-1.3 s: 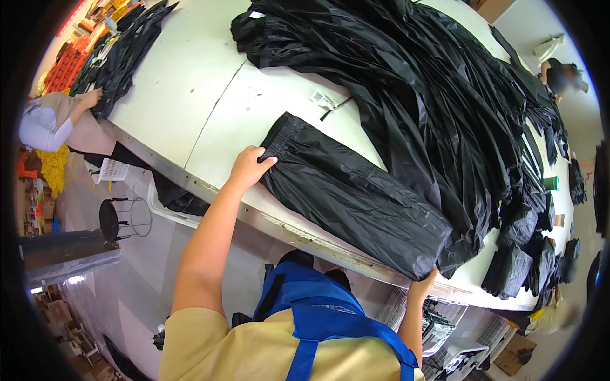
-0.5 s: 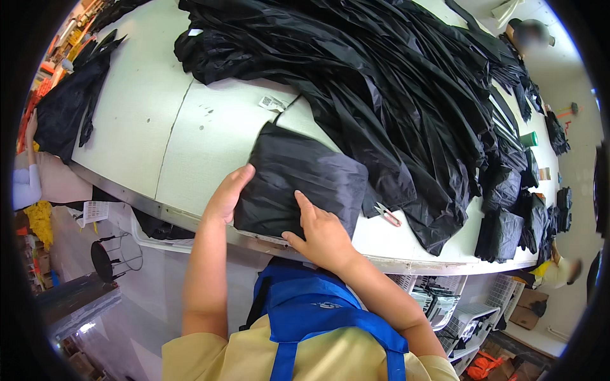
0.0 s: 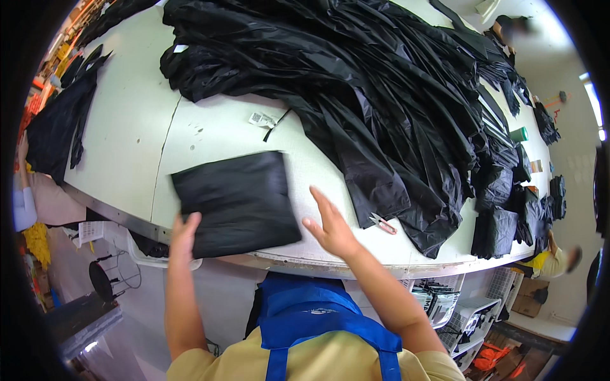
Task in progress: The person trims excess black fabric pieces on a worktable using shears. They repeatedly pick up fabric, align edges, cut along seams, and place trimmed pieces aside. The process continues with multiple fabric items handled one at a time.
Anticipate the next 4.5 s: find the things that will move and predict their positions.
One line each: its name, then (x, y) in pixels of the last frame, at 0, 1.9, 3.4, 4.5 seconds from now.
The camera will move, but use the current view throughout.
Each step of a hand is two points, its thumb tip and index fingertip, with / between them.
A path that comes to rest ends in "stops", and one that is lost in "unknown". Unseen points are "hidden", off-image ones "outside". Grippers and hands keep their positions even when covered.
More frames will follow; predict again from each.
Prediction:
black pants (first pair): (236, 204) hidden (151, 193) (151, 193)
black pants (second pair): hidden (143, 237) (308, 375) (331, 347)

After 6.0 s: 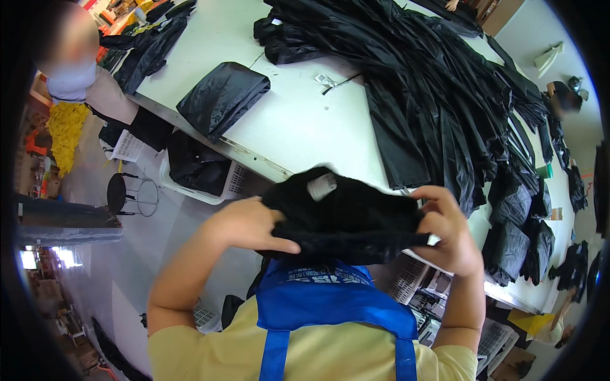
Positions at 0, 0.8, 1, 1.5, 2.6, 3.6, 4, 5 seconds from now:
black pants (second pair): (343, 219) (317, 227) (324, 255) (314, 296) (331, 298) (340, 316) (340, 311) (334, 265)
small thread shears: hidden (402, 216) (402, 216) (402, 216) (409, 197) (361, 269) (356, 287) (422, 211)
left hand: (295, 252)/(280, 225) (245, 192)/(237, 165) (314, 256)/(335, 216) (287, 250)/(285, 261) (317, 262)/(289, 262) (308, 281)/(331, 289) (306, 279)/(330, 277) (288, 248)/(312, 232)
right hand: (414, 244)/(422, 231) (428, 262)/(450, 267) (392, 309)/(424, 317) outside/(333, 377) (409, 205)/(421, 197) (328, 272)/(332, 268) (349, 290)/(349, 270) (374, 314)/(383, 274)

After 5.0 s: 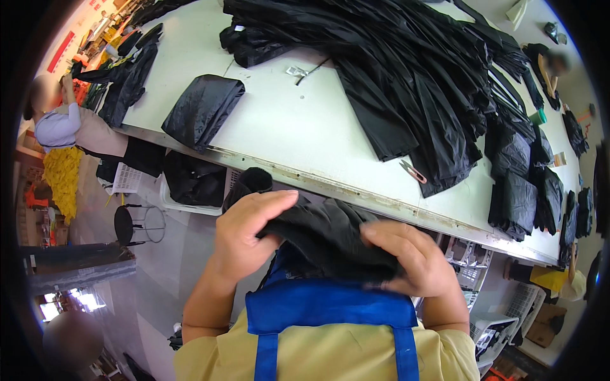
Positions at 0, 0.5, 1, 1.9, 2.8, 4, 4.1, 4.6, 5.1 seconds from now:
black pants (second pair): (324, 238) (302, 226) (275, 218) (296, 173) (345, 199) (377, 213) (387, 206) (416, 152) (378, 169)
left hand: (277, 230)/(294, 207) (312, 291)/(298, 278) (249, 257)/(210, 242) (208, 165)/(209, 134) (236, 202)/(242, 190) (254, 208)/(252, 198) (255, 210)/(255, 198) (88, 111)/(90, 87) (321, 198)/(330, 190)
right hand: (378, 284)/(375, 238) (341, 232)/(334, 220) (351, 219)/(357, 201) (399, 186)/(371, 86) (584, 156)/(589, 114) unknown

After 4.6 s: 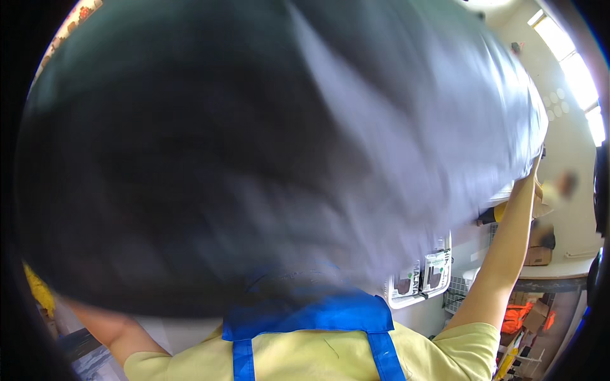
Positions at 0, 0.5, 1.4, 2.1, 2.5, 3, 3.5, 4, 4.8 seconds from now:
black pants (first pair): (124, 174) (124, 174) (127, 143) (128, 133) stops
black pants (second pair): (276, 157) (297, 175) (271, 184) (235, 165) (271, 161) (247, 170) (243, 170) (249, 172) (296, 192)
left hand: (39, 197)/(35, 174) (255, 219)/(260, 209) (138, 172)/(135, 148) (144, 149)/(147, 142) (169, 94)/(157, 73) (142, 183)/(141, 186) (161, 130)/(162, 126) (153, 178)/(153, 180) (293, 107)/(299, 82)
right hand: (526, 132)/(527, 119) (453, 160)/(449, 151) (353, 186)/(360, 169) (353, 187)/(360, 170) (360, 201)/(368, 184) (359, 191)/(367, 176) (357, 187)/(363, 171) (355, 187)/(362, 169) (347, 189)/(355, 171)

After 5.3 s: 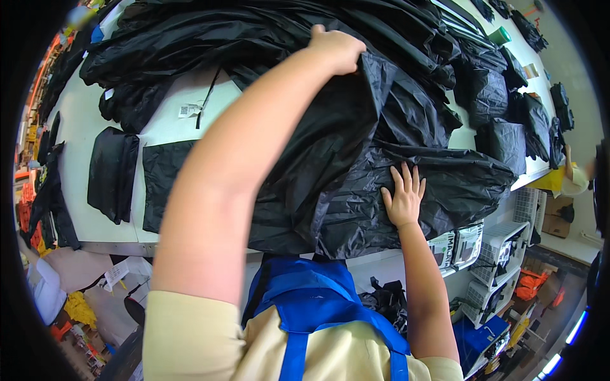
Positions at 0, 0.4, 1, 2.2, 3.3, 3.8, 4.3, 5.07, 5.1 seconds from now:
black pants (second pair): (334, 186) (287, 197) (280, 192) (248, 192) (301, 204) (302, 202) (307, 207) (280, 206) (279, 208)
small thread shears: hidden hidden hidden (393, 179) (379, 179) (467, 133) (460, 115) stops
left hand: (354, 64)/(356, 56) (103, 199)/(114, 195) (152, 227)/(152, 218) (136, 181)/(136, 178) (303, 199)/(314, 172) (295, 197)/(306, 172) (293, 191)/(303, 170) (282, 170)/(284, 163) (281, 171)/(283, 164)
right hand: (384, 190)/(394, 168) (380, 187)/(390, 165) (403, 182)/(411, 161) (410, 188)/(413, 188) (392, 190)/(399, 176) (466, 144)/(469, 147) (433, 238)/(449, 233) (388, 229)/(390, 217) (388, 228)/(388, 217)

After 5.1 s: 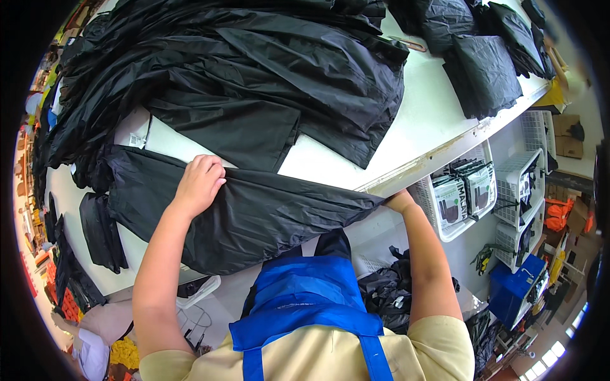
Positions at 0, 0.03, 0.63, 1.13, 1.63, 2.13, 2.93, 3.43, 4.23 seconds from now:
black pants (second pair): (243, 214) (243, 216) (244, 220) (292, 227) (259, 201) (266, 187) (306, 185) (357, 157) (359, 146)
small thread shears: (410, 44) (410, 44) (410, 44) (410, 44) (410, 44) (410, 44) (408, 41) (404, 66) (393, 125)
left hand: (220, 183)/(217, 176) (219, 184)/(216, 178) (207, 188)/(202, 180) (171, 213)/(164, 214) (162, 218)/(156, 220) (151, 214)/(144, 210) (204, 212)/(190, 185) (356, 115)/(354, 103) (368, 111)/(366, 101)
right hand: (379, 197)/(377, 184) (378, 196)/(375, 184) (396, 202)/(391, 190) (496, 162)/(494, 146) (438, 101)/(433, 70) (430, 69)/(431, 63) (425, 53)/(425, 40) (428, 89)/(424, 70) (395, 134)/(395, 109)

